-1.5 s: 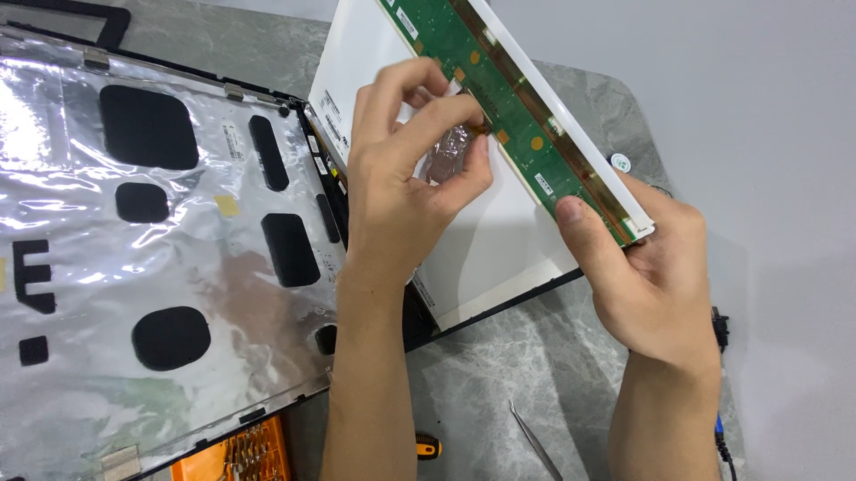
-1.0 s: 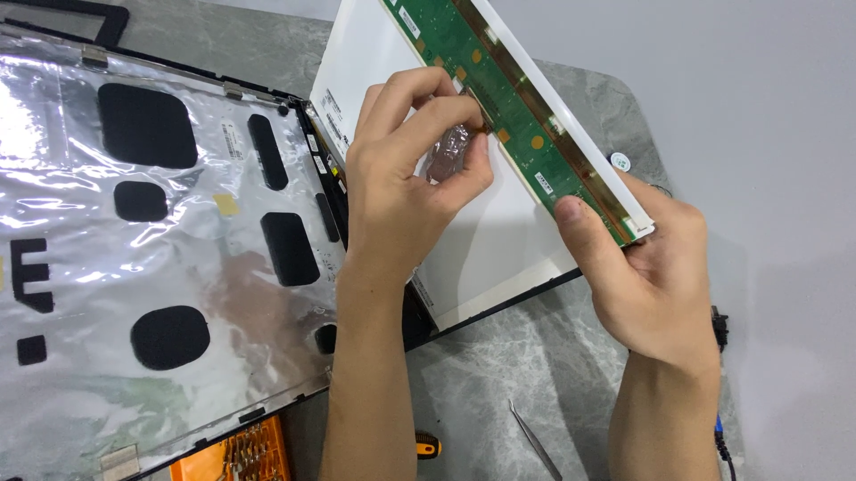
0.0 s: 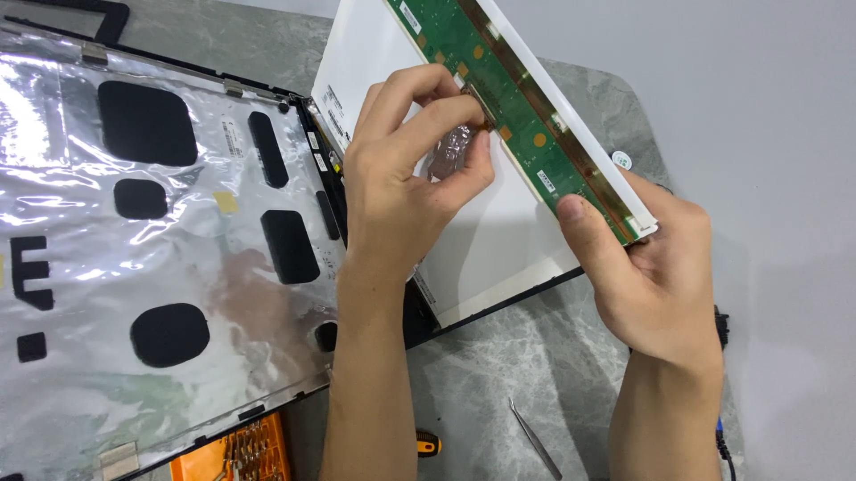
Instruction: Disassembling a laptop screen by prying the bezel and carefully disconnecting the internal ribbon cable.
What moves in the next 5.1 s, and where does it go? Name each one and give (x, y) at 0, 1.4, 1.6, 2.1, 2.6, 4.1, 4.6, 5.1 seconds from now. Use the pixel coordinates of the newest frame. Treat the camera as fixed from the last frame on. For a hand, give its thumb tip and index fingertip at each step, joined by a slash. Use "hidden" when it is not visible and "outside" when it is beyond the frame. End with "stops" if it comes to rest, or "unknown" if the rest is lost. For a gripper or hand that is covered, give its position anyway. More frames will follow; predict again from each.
left hand: (480, 134)/(486, 126) (481, 137)/(488, 127) (481, 139)/(490, 126) (481, 137)/(488, 127) (483, 136)/(490, 125) (462, 164)/(446, 158) (461, 169)/(445, 161) (495, 148)/(477, 106)
right hand: (571, 196)/(626, 253) (572, 193)/(630, 252) (572, 193)/(629, 253) (570, 195)/(626, 254) (573, 193)/(626, 253) (571, 190)/(619, 250) (569, 194)/(626, 252) (556, 204)/(575, 240)

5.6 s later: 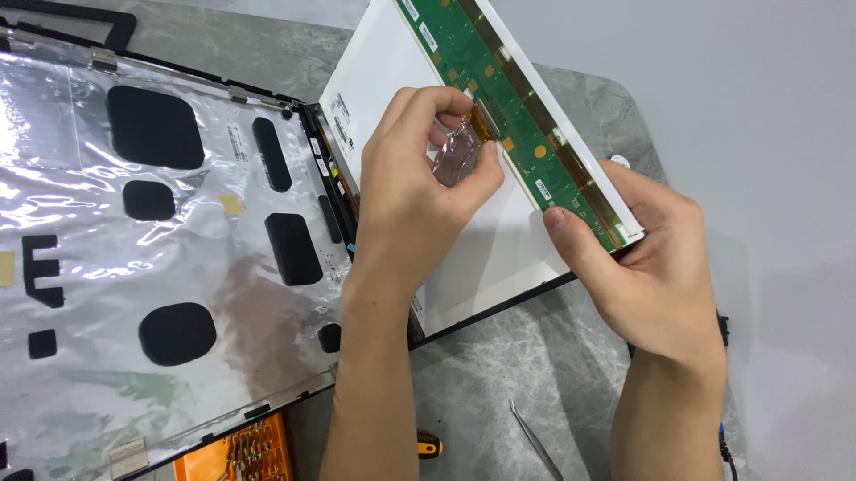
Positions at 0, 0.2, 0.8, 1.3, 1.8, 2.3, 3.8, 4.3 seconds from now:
right hand: (553, 206)/(584, 245) (551, 206)/(567, 236) (547, 210)/(568, 241) (546, 212)/(584, 251) (549, 208)/(568, 237) (553, 208)/(586, 245) (562, 203)/(594, 244) (557, 207)/(575, 237)

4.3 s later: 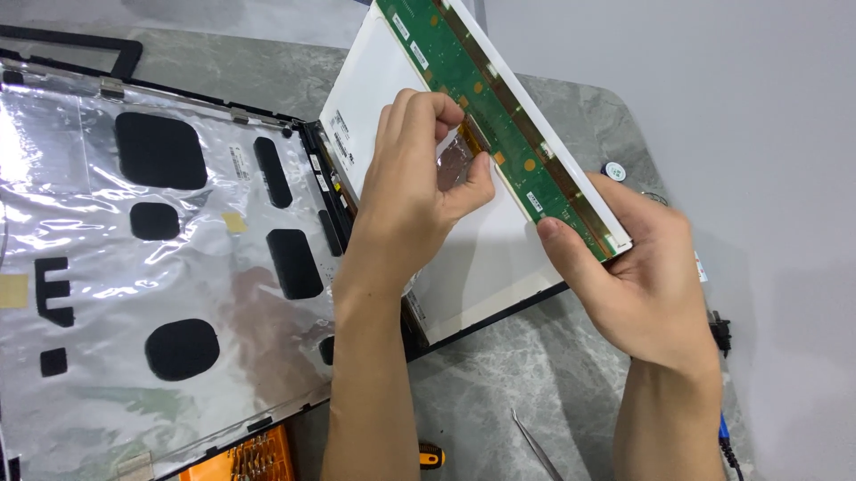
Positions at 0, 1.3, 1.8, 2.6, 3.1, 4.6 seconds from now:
left hand: (484, 162)/(460, 133) (481, 161)/(460, 132) (480, 161)/(461, 134) (486, 163)/(459, 121) (481, 169)/(463, 112) (476, 165)/(469, 111)

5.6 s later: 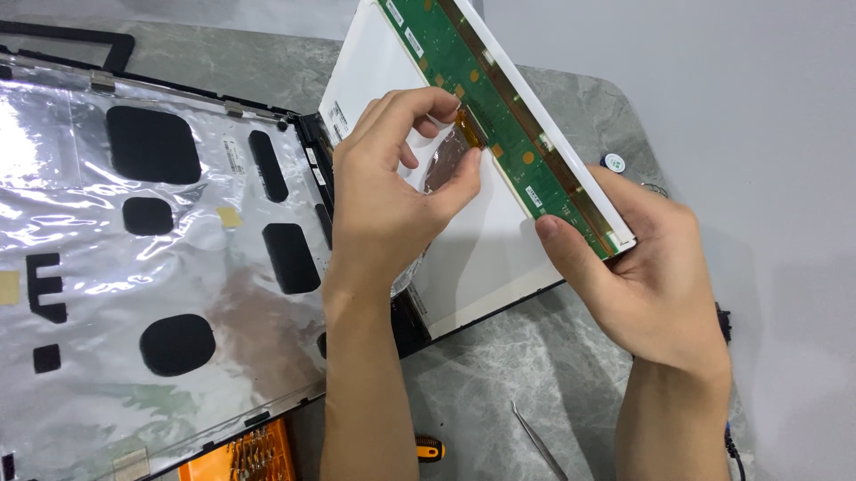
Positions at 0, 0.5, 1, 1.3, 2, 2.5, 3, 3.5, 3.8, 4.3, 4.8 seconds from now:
right hand: (544, 215)/(542, 223) (545, 216)/(538, 221) (549, 208)/(575, 241) (556, 206)/(588, 246) (552, 207)/(582, 248) (549, 212)/(554, 229) (552, 208)/(559, 232) (551, 207)/(572, 242) (549, 209)/(568, 242) (549, 213)/(563, 242) (548, 214)/(574, 250)

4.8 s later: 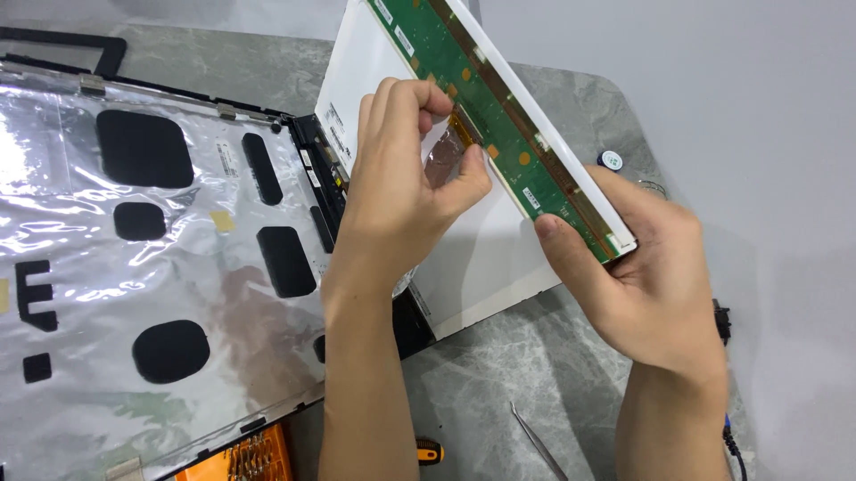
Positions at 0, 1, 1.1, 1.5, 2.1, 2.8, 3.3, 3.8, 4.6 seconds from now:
right hand: (544, 214)/(571, 250) (549, 218)/(554, 239) (551, 218)/(547, 232) (550, 217)/(544, 225) (554, 212)/(552, 224) (550, 219)/(542, 224) (549, 216)/(539, 210) (548, 213)/(551, 229) (549, 211)/(563, 241)

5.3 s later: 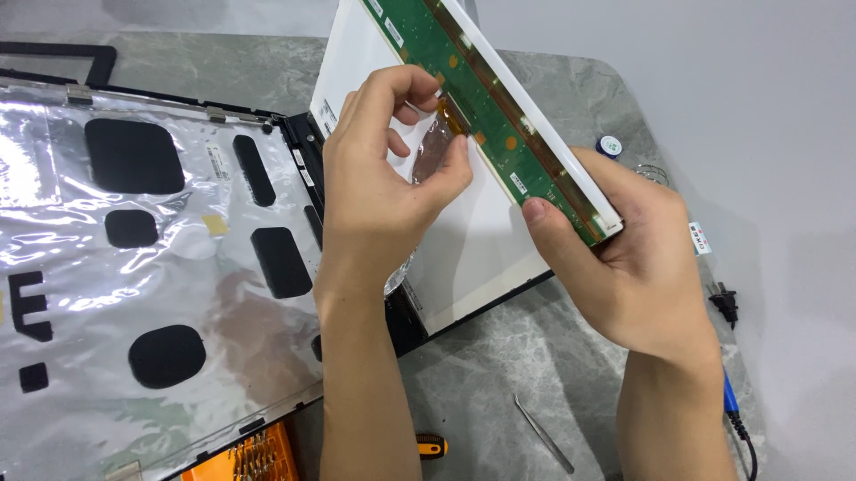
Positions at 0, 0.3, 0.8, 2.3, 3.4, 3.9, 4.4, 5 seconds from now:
left hand: (459, 148)/(440, 101) (458, 148)/(438, 112) (463, 145)/(443, 117) (456, 145)/(444, 118) (461, 156)/(438, 114) (465, 149)/(442, 119) (465, 150)/(439, 120) (458, 149)/(435, 116)
right hand: (535, 201)/(566, 238) (536, 203)/(555, 233) (540, 198)/(565, 235) (539, 199)/(562, 235) (537, 215)/(527, 209) (538, 204)/(540, 217) (541, 203)/(553, 232) (540, 203)/(546, 226)

